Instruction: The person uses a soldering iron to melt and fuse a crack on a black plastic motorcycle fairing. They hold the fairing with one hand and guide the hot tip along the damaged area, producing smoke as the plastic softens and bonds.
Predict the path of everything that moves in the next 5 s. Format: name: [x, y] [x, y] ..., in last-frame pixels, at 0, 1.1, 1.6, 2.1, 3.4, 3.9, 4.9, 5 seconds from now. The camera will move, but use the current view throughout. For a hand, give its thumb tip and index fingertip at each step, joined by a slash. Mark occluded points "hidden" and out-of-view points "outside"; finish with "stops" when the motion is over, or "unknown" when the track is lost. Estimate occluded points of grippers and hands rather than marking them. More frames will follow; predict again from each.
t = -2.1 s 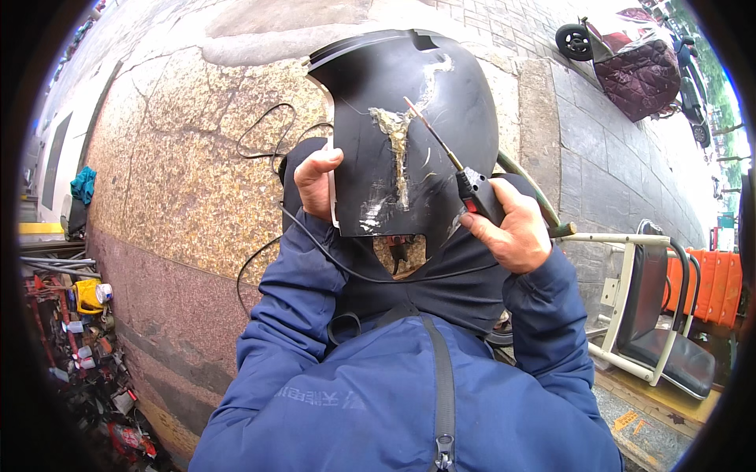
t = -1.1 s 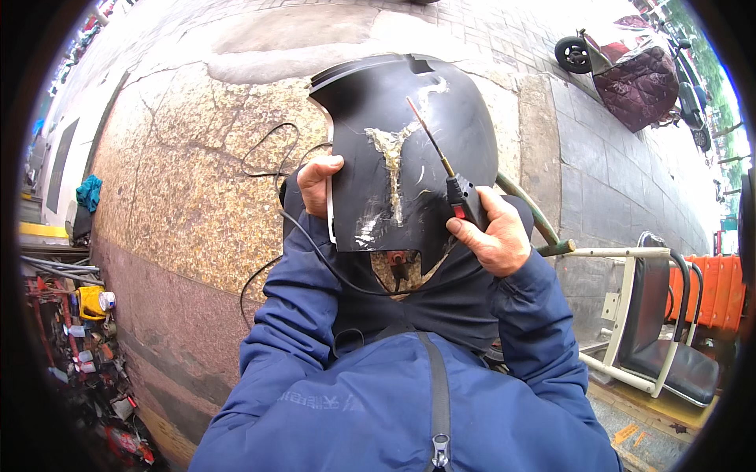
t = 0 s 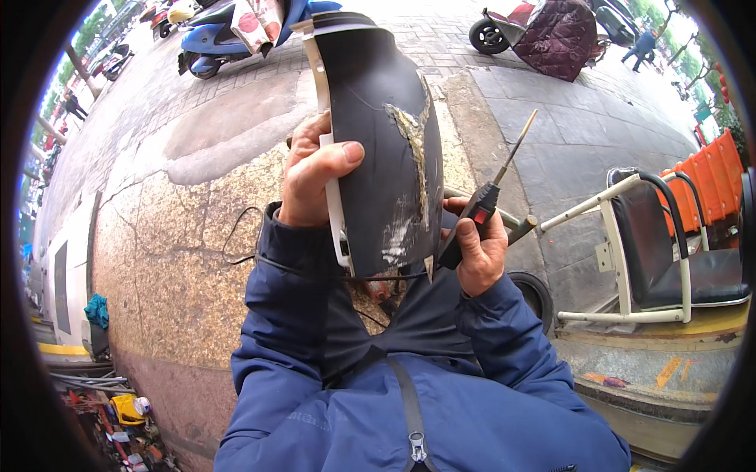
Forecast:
cracked black plastic fairing: [378, 144] [377, 186] [389, 210] [391, 235] [399, 239] [400, 232] [340, 168] [329, 163]
black soldering iron with red switch: [483, 203] [504, 241] [509, 213] [504, 237] [504, 237] [504, 237] [453, 235] [444, 234]
left hand: [353, 149]/[381, 111] [458, 238]/[453, 233] [479, 266]/[476, 256] [465, 324]/[470, 291] [453, 317]/[445, 272] [452, 352]/[454, 280] [283, 250]/[304, 186] [260, 248]/[291, 179]
right hand: [462, 223]/[455, 202] [486, 252]/[485, 242] [475, 238]/[491, 225] [478, 260]/[492, 248] [477, 260]/[492, 246] [475, 259]/[491, 247] [410, 273]/[423, 249] [398, 276]/[410, 251]

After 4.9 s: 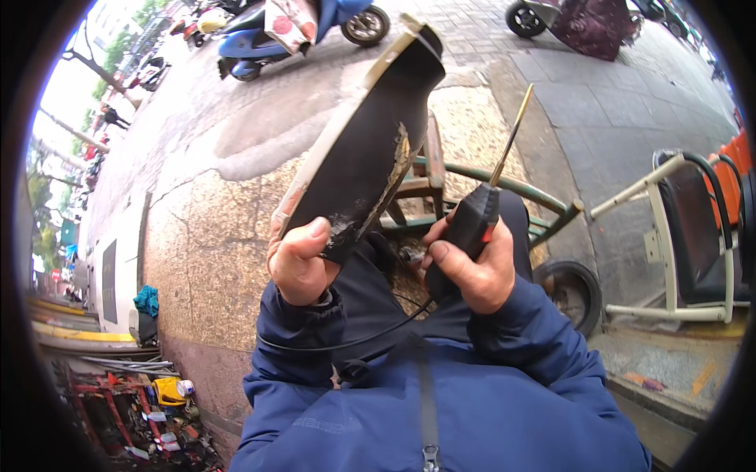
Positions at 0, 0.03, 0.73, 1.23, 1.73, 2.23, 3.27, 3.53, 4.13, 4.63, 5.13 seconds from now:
cracked black plastic fairing: [364, 147] [351, 143] [222, 153] [285, 165] [299, 199] [301, 207] [303, 213] [299, 214] [291, 219] [334, 200] [321, 174]
black soldering iron with red switch: [480, 210] [471, 209] [388, 237] [407, 240] [372, 253] [355, 249] [362, 245] [367, 262] [385, 257] [376, 264] [409, 250]
left hand: [311, 223]/[333, 166] [290, 222]/[319, 160] [170, 233]/[187, 166] [227, 239]/[239, 194] [242, 262]/[252, 225] [256, 274]/[262, 238] [258, 279]/[265, 240] [259, 281]/[265, 241] [244, 291]/[261, 242] [241, 260]/[264, 233] [242, 251]/[264, 194]
right hand: [437, 248]/[451, 226] [424, 251]/[438, 227] [365, 272]/[364, 244] [385, 264]/[387, 239] [359, 284]/[369, 251] [361, 279]/[359, 229] [366, 273]/[367, 237] [371, 290]/[374, 257] [378, 284]/[382, 259] [370, 293]/[370, 264] [393, 279]/[401, 240]

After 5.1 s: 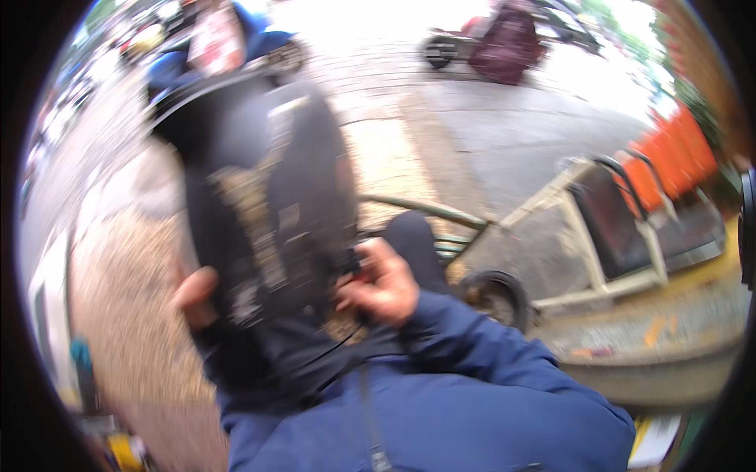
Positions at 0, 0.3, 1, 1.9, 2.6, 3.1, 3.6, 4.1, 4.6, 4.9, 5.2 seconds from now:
cracked black plastic fairing: [269, 195] [259, 198] [260, 218] stops
black soldering iron with red switch: [352, 264] [363, 234] [359, 249] stops
left hand: [194, 274]/[211, 216] [256, 282]/[242, 217] [241, 284]/[248, 224] [240, 287]/[242, 229] [236, 288]/[241, 232] [221, 294]/[241, 233] [227, 291]/[248, 229] [211, 299]/[243, 241] stops
right hand: [341, 293]/[343, 256] [346, 256]/[351, 230] [346, 269]/[350, 244] stops

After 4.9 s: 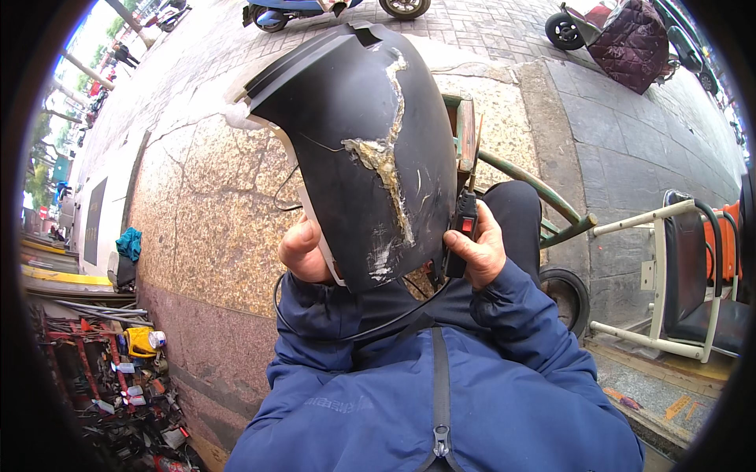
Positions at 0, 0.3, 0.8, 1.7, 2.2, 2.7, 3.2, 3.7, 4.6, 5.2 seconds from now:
cracked black plastic fairing: [372, 151] [369, 152] [370, 151] [367, 149] [367, 149] [368, 150] [371, 158] [376, 161] [380, 160] [382, 164]
black soldering iron with red switch: [467, 211] [468, 210] [466, 211] [463, 210] [463, 211] [465, 211] [474, 212] [467, 269] [456, 276] [456, 277]
left hand: [287, 228]/[347, 177] [288, 230]/[345, 175] [284, 231]/[341, 177] [301, 221]/[331, 166] [298, 222]/[330, 165] [298, 222]/[332, 162] [344, 219]/[358, 169] [352, 212]/[374, 169] [362, 214]/[382, 173] [364, 214]/[382, 174]
right hand: [444, 233]/[453, 204] [445, 233]/[454, 204] [444, 234]/[451, 205] [440, 232]/[449, 205] [441, 233]/[450, 204] [442, 233]/[451, 206] [450, 235]/[460, 208] [446, 303]/[463, 262] [440, 311]/[460, 281] [441, 311]/[463, 284]

